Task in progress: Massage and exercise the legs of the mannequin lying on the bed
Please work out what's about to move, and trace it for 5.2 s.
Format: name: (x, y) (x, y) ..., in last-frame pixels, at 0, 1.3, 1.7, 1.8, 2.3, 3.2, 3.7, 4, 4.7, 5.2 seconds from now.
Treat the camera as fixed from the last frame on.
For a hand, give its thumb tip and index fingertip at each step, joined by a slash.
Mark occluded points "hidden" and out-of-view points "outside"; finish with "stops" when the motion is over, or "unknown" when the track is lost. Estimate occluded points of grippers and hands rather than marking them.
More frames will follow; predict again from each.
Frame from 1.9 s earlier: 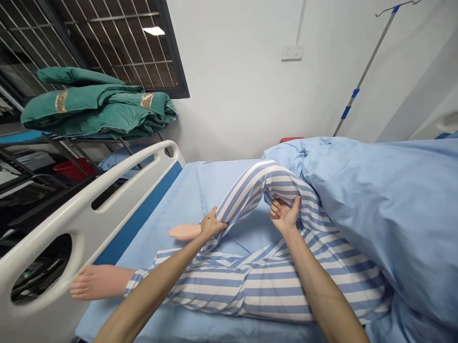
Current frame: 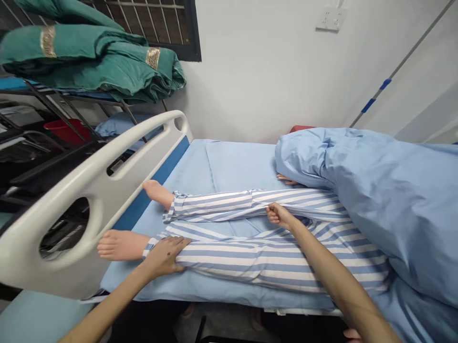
mannequin's left leg in striped pajamas: (258, 262) (259, 255) (267, 255) (272, 255) (312, 238) (270, 264) (260, 256) (281, 242) (272, 246) (270, 264)
left hand: (184, 266)/(194, 244) (169, 258)/(179, 240) (166, 259)/(177, 237) (168, 262)/(181, 236) (242, 268)/(241, 241) (165, 268)/(177, 244) (185, 260)/(191, 239) (221, 257)/(215, 234) unknown
right hand: (267, 205)/(270, 210) (312, 285)/(298, 277) (337, 281)/(318, 271) (349, 285)/(322, 269) (437, 296)/(381, 261) (334, 286)/(315, 271) (362, 293)/(327, 274) (393, 291)/(356, 270) (355, 284)/(331, 269) (339, 292)/(318, 280)

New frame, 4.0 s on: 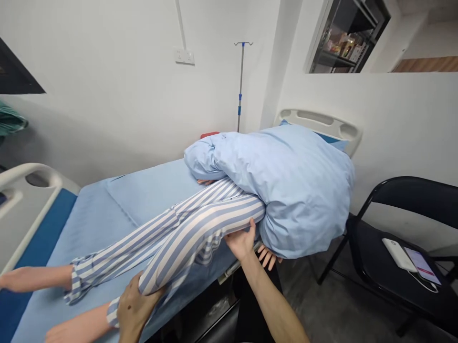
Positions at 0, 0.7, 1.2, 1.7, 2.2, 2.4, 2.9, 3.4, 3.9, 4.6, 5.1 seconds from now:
mannequin's left leg in striped pajamas: (200, 232) (200, 239) (197, 251) (206, 223) (198, 242) (194, 253) (196, 255) (197, 253) (199, 256) (198, 255) (194, 257)
right hand: (249, 216)/(235, 218) (242, 225)/(231, 226) (237, 235)/(227, 237) (247, 216)/(234, 214) (233, 230)/(225, 234) (225, 239)/(220, 244) (223, 246)/(223, 246) (207, 265)/(211, 258) (98, 288)/(87, 274) (61, 298)/(64, 269) (88, 275)/(89, 253)

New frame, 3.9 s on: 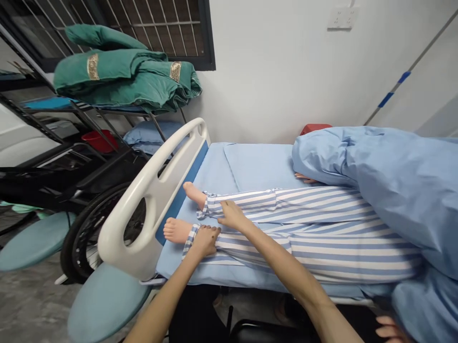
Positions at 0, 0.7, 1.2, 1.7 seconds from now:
left hand: (211, 245)/(218, 234) (214, 248)/(219, 238) (226, 249)/(230, 226) (205, 254)/(201, 251)
right hand: (219, 220)/(216, 206) (197, 210)/(202, 193) (214, 206)/(216, 191) (229, 211)/(235, 193)

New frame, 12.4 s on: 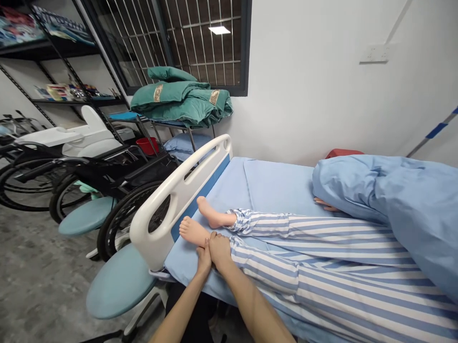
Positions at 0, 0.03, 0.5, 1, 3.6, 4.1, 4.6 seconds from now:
right hand: (210, 240)/(213, 239) (210, 240)/(213, 238) (207, 238)/(211, 229) (223, 234)/(224, 215) (217, 227)/(224, 215) stops

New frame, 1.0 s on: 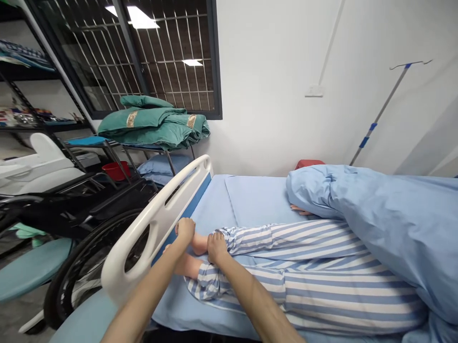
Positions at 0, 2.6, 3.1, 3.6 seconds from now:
right hand: (209, 256)/(210, 236) (203, 250)/(209, 236) stops

